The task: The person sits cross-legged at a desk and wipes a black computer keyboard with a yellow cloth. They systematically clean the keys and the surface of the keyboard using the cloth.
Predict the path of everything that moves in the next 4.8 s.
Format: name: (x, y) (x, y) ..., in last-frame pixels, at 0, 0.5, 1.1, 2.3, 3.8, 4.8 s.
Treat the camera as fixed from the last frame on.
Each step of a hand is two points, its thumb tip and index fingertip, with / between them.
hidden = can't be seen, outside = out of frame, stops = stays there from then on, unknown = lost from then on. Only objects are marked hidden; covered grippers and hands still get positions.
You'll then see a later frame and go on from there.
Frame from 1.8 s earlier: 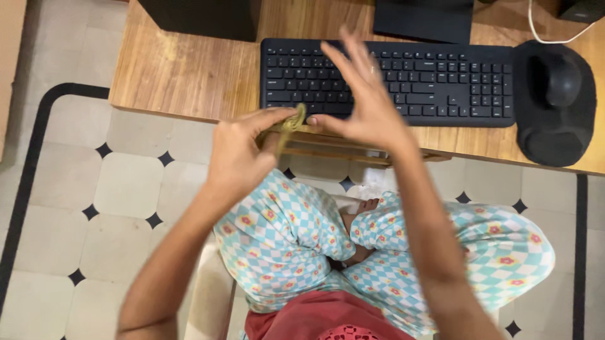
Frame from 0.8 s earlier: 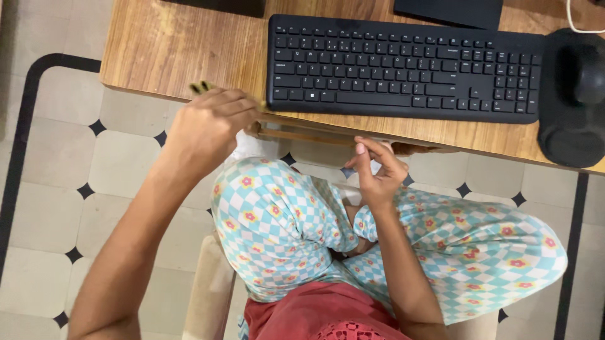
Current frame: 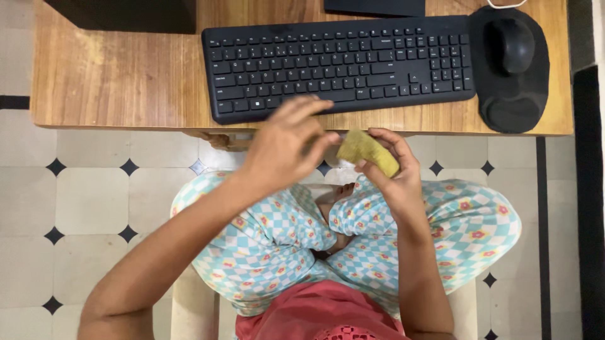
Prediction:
yellow cloth: (368, 153) (367, 156) (376, 141) (324, 127) (254, 121) (258, 77)
left hand: (336, 140)/(321, 132) (326, 127)/(318, 129) (263, 121)/(213, 19) (265, 120)/(190, 18) (145, 53)/(172, 34) (140, 43)/(165, 30)
right hand: (361, 163)/(371, 133) (361, 166)/(367, 144) (364, 139)/(379, 127) (330, 136)/(325, 102) (244, 149)/(247, 111) (272, 77)/(238, 71)

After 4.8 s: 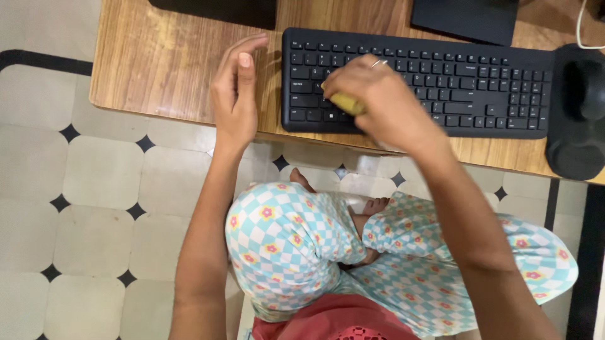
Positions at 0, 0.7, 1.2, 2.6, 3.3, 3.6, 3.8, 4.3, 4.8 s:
yellow cloth: (346, 102) (458, 91) (509, 180) (413, 27) (465, 40) (336, 36) (369, 47) (500, 49) (318, 66)
left hand: (245, 56)/(263, 41) (334, 119)/(325, 55) (286, 76)/(291, 54) (449, 202)/(466, 193) (425, 193)/(478, 168) (424, 193)/(473, 165) (425, 193)/(476, 164) (419, 189)/(474, 158) (419, 189)/(459, 156)
right hand: (359, 104)/(329, 94) (451, 97)/(447, 76) (493, 187)/(509, 156) (428, 37)/(411, 21) (491, 37)/(458, 29) (353, 34)/(326, 35) (385, 40)/(356, 44) (522, 48)/(495, 39) (333, 65)/(309, 66)

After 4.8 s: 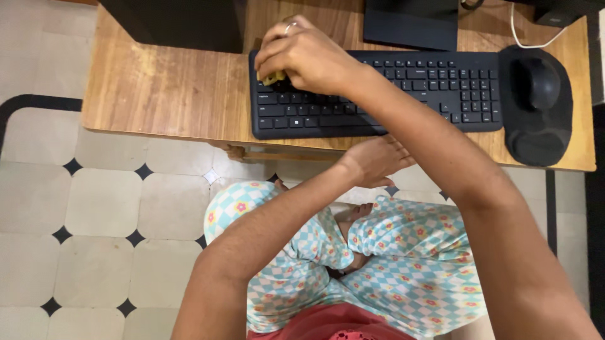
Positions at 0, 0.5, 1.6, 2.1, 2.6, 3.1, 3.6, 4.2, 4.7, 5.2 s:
yellow cloth: (274, 76) (326, 74) (433, 70) (371, 57) (335, 70) (322, 81) (391, 47) (330, 59) (328, 64) (358, 58)
left hand: (393, 188)/(423, 152) (395, 187)/(435, 150) (398, 188)/(440, 150) (393, 186)/(438, 147) (393, 190)/(434, 145) (392, 189)/(425, 150) (383, 134)/(381, 129) (306, 54)/(307, 41) (303, 58)/(309, 44) (301, 58)/(307, 40)
right hand: (288, 75)/(266, 77) (344, 68)/(318, 76) (456, 77)/(430, 76) (390, 62)/(371, 49) (354, 67)/(327, 63) (330, 83)/(338, 78) (388, 42)/(388, 19) (345, 74)/(336, 66) (341, 76)/(331, 63) (345, 80)/(340, 61)

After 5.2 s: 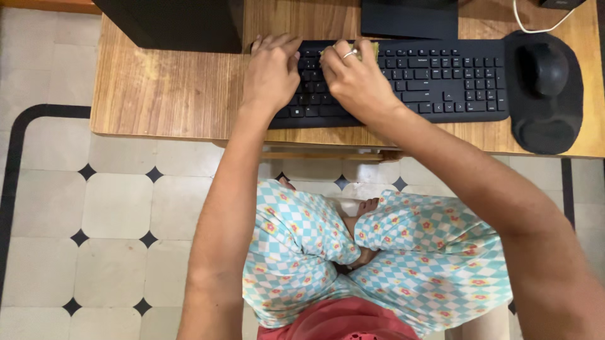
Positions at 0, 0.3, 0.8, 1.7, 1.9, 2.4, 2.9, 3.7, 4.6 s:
yellow cloth: (350, 52) (336, 58) (336, 58) (348, 63) (397, 49) (432, 47) (435, 52) (358, 73) (339, 57)
left hand: (293, 55)/(299, 37) (297, 54)/(297, 39) (318, 58)/(296, 42) (304, 53)/(293, 44) (320, 55)/(297, 41) (341, 67)/(321, 26) (372, 118)/(349, 66) (347, 109)/(312, 47) (295, 131)/(267, 38)
right hand: (338, 75)/(332, 57) (359, 58)/(332, 51) (350, 71)/(332, 60) (347, 55)/(339, 35) (395, 40)/(394, 22) (436, 22)/(440, 17) (438, 30)/(441, 28) (371, 78)/(357, 74) (357, 59)/(334, 58)

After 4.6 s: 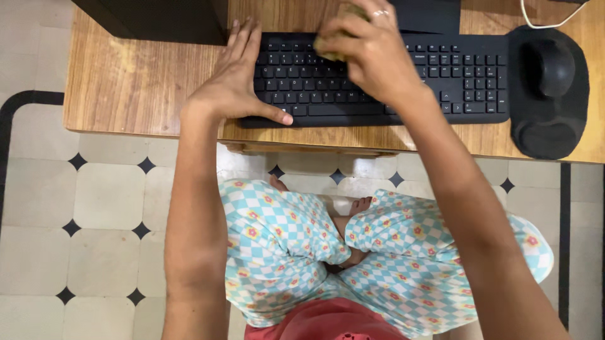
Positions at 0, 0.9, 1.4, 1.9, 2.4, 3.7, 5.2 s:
yellow cloth: (330, 47) (297, 55) (285, 64) (314, 58) (300, 54) (550, 99) (409, 32)
left hand: (284, 126)/(255, 25) (285, 134)/(229, 43) (285, 134)/(224, 39) (288, 134)/(227, 40) (289, 134)/(232, 40) (358, 110)/(312, 46) (382, 196)/(422, 143)
right hand: (350, 50)/(324, 48) (317, 59)/(287, 53) (310, 70)/(284, 66) (336, 64)/(310, 54) (312, 60)/(294, 54) (553, 105)/(574, 78) (426, 34)/(402, 34)

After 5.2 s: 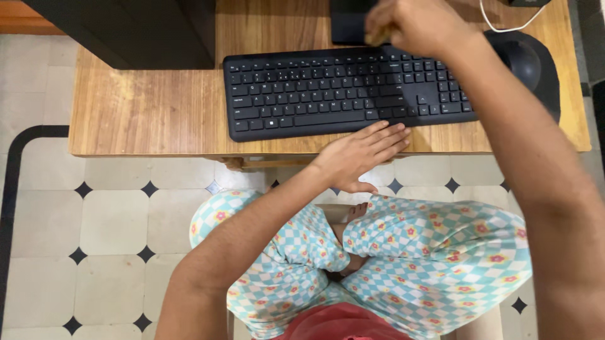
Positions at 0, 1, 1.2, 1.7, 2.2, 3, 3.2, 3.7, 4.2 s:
yellow cloth: (378, 37) (421, 48) (447, 54) (414, 81) (418, 74) (417, 72) (405, 71) (415, 68) (404, 69)
left hand: (372, 195)/(404, 139) (369, 193)/(403, 132) (389, 164)/(389, 99) (341, 93)/(299, 41) (372, 133)/(355, 74) (404, 175)/(420, 130) (402, 171)/(420, 124) (396, 164)/(420, 123) (382, 137)/(362, 68)
right hand: (394, 37)/(372, 39) (439, 51)/(420, 47) (477, 55)/(446, 51) (436, 86)/(412, 83) (441, 80)/(418, 71) (431, 79)/(414, 74) (422, 81)/(406, 76) (429, 72)/(415, 69) (419, 71)/(404, 72)

